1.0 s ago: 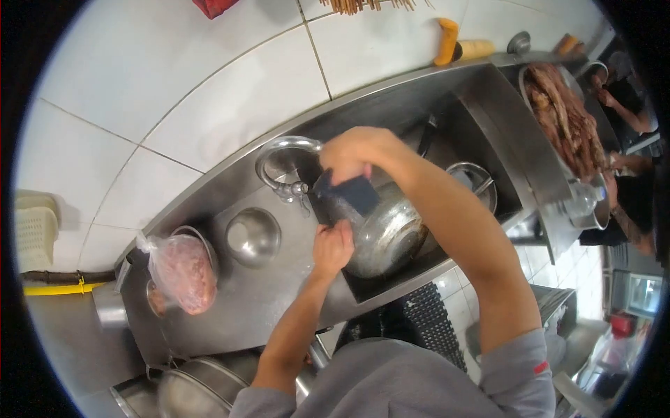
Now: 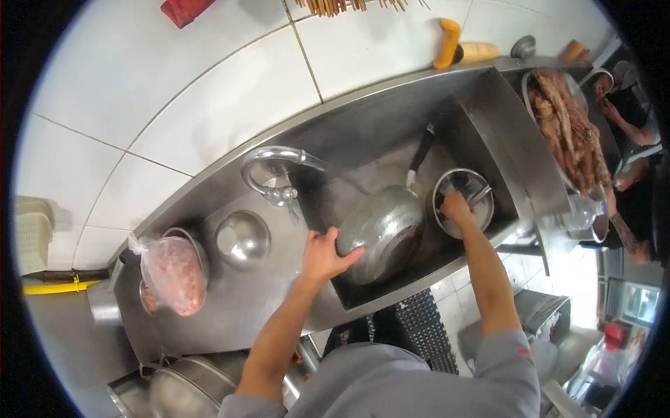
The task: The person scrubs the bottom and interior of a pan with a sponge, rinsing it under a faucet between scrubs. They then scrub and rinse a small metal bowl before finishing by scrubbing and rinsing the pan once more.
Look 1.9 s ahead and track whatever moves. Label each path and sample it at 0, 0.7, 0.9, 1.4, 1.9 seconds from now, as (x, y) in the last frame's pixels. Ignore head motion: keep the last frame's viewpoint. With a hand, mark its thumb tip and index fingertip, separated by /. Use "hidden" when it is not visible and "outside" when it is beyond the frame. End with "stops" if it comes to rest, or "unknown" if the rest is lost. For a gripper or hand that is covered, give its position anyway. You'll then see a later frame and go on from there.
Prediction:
small blue-grey scrubber: hidden (392, 215) (375, 238) (390, 200) (385, 200)
left hand: (359, 247)/(336, 235) (338, 231)/(336, 237) stops
right hand: (443, 203)/(447, 201) (381, 245)/(368, 225) (374, 271)/(350, 253) (389, 222)/(383, 198) (386, 221)/(375, 203)

